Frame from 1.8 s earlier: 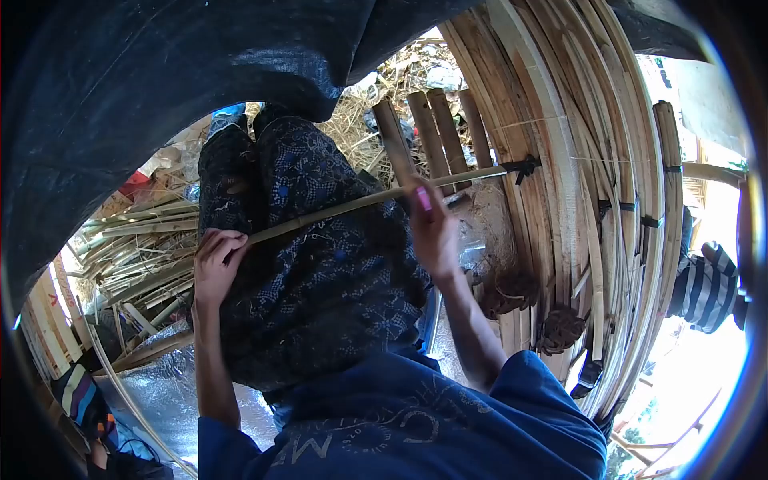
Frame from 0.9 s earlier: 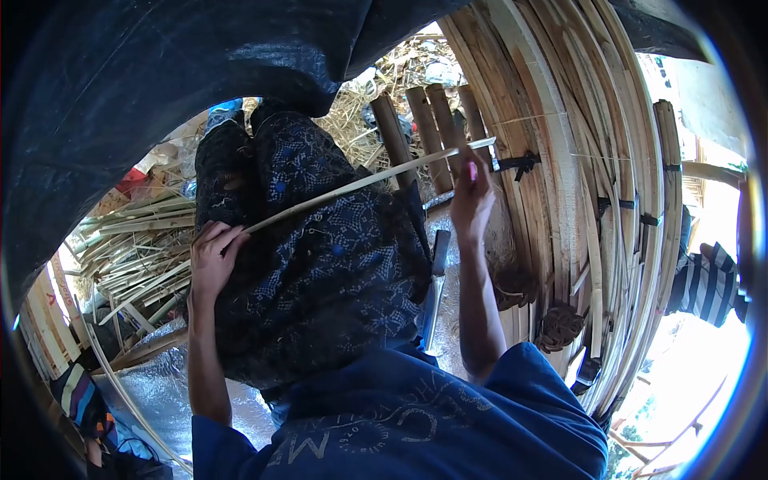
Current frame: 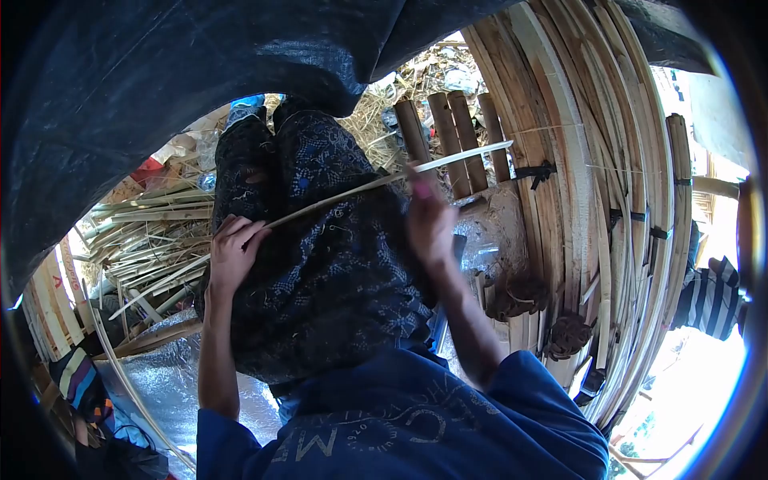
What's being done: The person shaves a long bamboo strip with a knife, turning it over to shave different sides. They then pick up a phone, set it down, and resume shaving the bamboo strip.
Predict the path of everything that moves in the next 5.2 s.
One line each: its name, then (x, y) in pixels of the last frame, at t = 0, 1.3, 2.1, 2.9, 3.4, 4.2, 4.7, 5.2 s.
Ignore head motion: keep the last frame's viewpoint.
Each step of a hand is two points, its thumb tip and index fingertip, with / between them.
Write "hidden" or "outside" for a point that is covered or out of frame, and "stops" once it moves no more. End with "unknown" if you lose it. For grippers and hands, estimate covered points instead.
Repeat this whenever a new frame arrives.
long bamboo strip: (314, 205) (310, 198) (302, 202) (287, 208) (288, 205) (280, 206) (279, 213) (280, 214)
pink-handled knife: (418, 182) (411, 177) (493, 139) (402, 167) (421, 146) (428, 134) (433, 133) (443, 133)
left hand: (265, 231)/(262, 221) (268, 228)/(270, 210) (268, 225)/(270, 209) (268, 223)/(267, 215) (280, 213)/(277, 208) (233, 246)/(226, 233) (251, 235)/(244, 235) (253, 236)/(246, 230)
right hand: (416, 189)/(413, 166) (412, 189)/(416, 165) (489, 141)/(493, 130) (396, 169)/(394, 156) (414, 149)/(416, 135) (427, 134)/(426, 122) (431, 132)/(433, 121) (436, 135)/(438, 124)

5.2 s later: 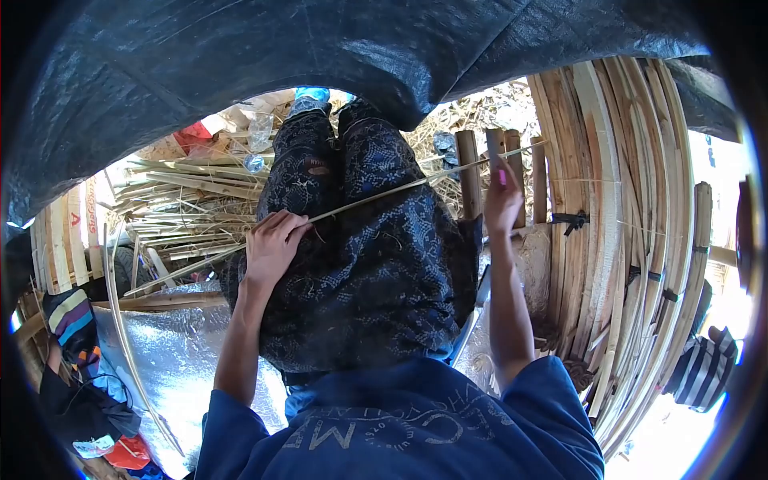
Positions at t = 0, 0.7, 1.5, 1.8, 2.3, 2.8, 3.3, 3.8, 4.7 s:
long bamboo strip: (338, 210) (406, 186) (423, 207) (424, 204) (424, 204) (428, 205) (424, 212) (422, 205) (450, 199)
pink-handled knife: (499, 168) (505, 176) (564, 198) (561, 196) (532, 200) (411, 216) (438, 218) (546, 210) (550, 208)
left hand: (307, 226)/(302, 218) (283, 253)/(273, 246) (320, 222)/(313, 202) (309, 225)/(305, 216) (311, 225)/(305, 219) (314, 227)/(309, 218) (312, 232)/(307, 224) (330, 224)/(319, 214) (333, 224)/(322, 216)
right hand: (493, 169)/(496, 159) (505, 186)/(510, 169) (563, 204)/(570, 191) (558, 200)/(566, 187) (530, 203)/(529, 194) (434, 229)/(428, 226) (442, 231)/(443, 215) (540, 219)/(530, 215) (551, 216)/(533, 224)

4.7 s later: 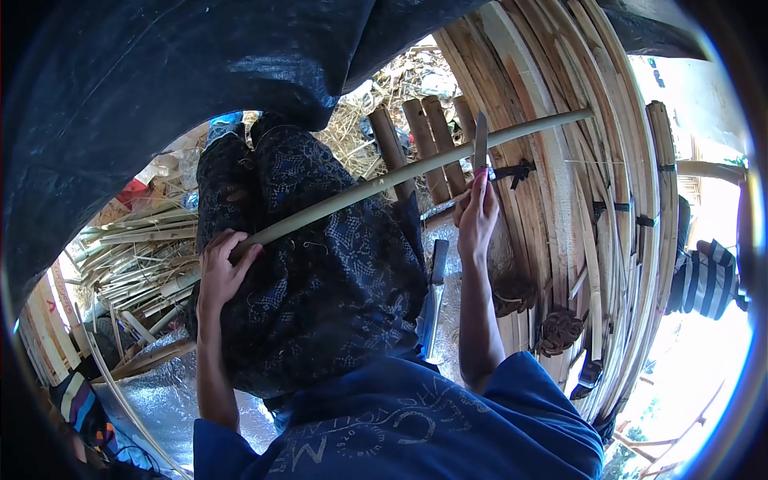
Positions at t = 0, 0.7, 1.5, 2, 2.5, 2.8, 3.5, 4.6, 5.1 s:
long bamboo strip: (370, 187) (367, 188) (357, 202) (395, 207) (418, 187) (383, 197) (384, 196) (385, 196) (374, 203)
pink-handled knife: (480, 167) (518, 186) (506, 218) (506, 175) (537, 153) (530, 148) (495, 170) (490, 173) (499, 174)
left hand: (258, 246)/(248, 241) (257, 244)/(245, 237) (256, 256)/(246, 245) (227, 288)/(220, 283) (243, 272)/(240, 257) (249, 266)/(241, 256) (254, 264)/(243, 257) (273, 257)/(261, 251) (270, 258)/(258, 253)
right hand: (484, 175)/(466, 189) (523, 192)/(502, 195) (493, 228)/(485, 231) (483, 173)/(477, 176) (500, 149)/(509, 146) (527, 153)/(507, 161) (499, 179)/(477, 191) (495, 179)/(497, 158) (498, 179)/(500, 160)

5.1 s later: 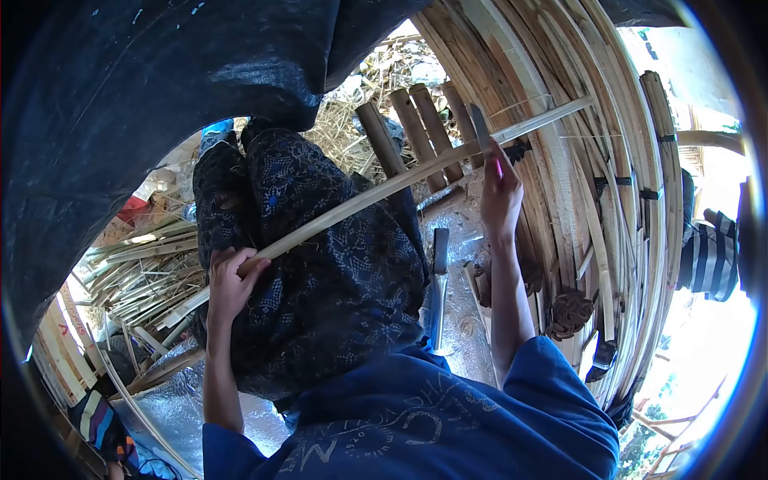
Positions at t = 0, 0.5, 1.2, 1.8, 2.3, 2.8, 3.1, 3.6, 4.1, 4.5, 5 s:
long bamboo strip: (366, 197) (371, 196) (368, 198) (375, 196) (376, 194) (364, 202) (365, 201) (370, 198) (364, 201) (349, 208) (328, 221)
pink-handled knife: (491, 156) (511, 169) (479, 162) (492, 166) (426, 193) (437, 180) (478, 164) (401, 202) (399, 194) (388, 198) (447, 167)
left hand: (267, 261)/(255, 258) (268, 260)/(254, 256) (266, 261)/(254, 258) (265, 259)/(253, 255) (270, 260)/(257, 257) (268, 259)/(255, 256) (268, 259)/(256, 255) (268, 260)/(254, 255) (268, 259)/(255, 256) (270, 262)/(256, 257) (201, 287)/(193, 280)
right hand: (490, 161)/(491, 142) (511, 177)/(511, 167) (480, 166)/(469, 192) (496, 168)/(484, 185) (450, 185)/(439, 205) (417, 202)/(411, 211) (477, 168)/(472, 194) (412, 204)/(407, 220) (400, 205)/(395, 220) (390, 209)/(389, 224) (449, 171)/(436, 187)

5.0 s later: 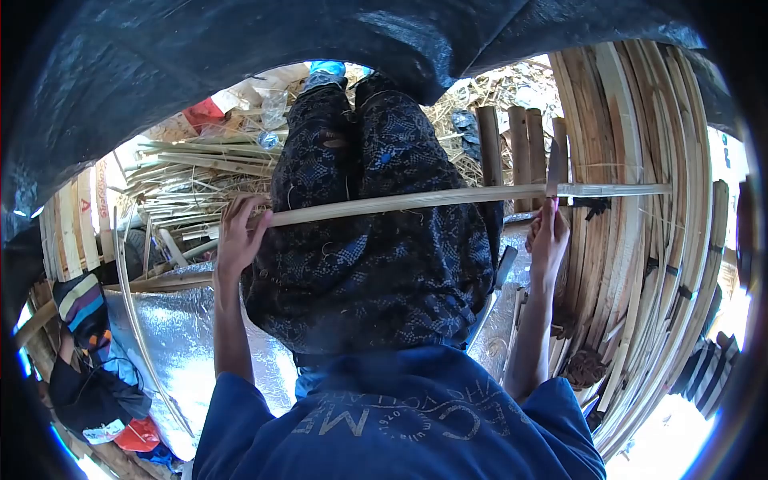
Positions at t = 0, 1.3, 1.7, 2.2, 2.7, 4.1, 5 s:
long bamboo strip: (426, 199) (504, 185) (506, 181) (518, 185) (532, 183) (537, 185) (556, 183)
pink-handled knife: (551, 196) (599, 210) (575, 191) (559, 182) (570, 188) (551, 183) (620, 200)
left hand: (271, 213)/(262, 204) (391, 193)/(376, 187) (350, 199)/(350, 178) (370, 210)/(374, 190) (375, 204)/(376, 188) (382, 206)/(378, 191) (390, 200)/(379, 192)
right hand: (552, 200)/(534, 209) (591, 210)/(586, 202) (573, 195)/(582, 173) (552, 187)/(564, 165) (569, 193)/(575, 173) (550, 191)/(557, 166) (618, 202)/(626, 191)

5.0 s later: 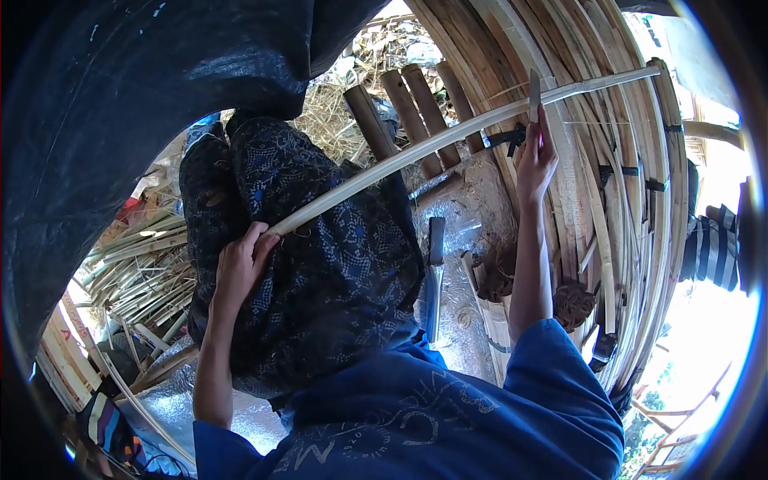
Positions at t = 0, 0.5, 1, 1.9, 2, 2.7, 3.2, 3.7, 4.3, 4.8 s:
long bamboo strip: (446, 137) (446, 133) (441, 122) (442, 122) (441, 120) (436, 120) (432, 124) (445, 114) (438, 116) (438, 117)
pink-handled knife: (535, 122) (493, 147) (529, 127) (422, 192) (425, 192) (428, 154) (428, 182) (523, 99) (440, 147) (399, 208)
right hand: (534, 126)/(540, 109) (492, 152)/(498, 129) (527, 128)/(531, 111) (424, 196)/(432, 169) (424, 200)/(427, 173) (428, 164)/(434, 137) (435, 184)/(430, 157) (524, 103)/(528, 82) (439, 151)/(449, 126) (399, 213)/(405, 187)

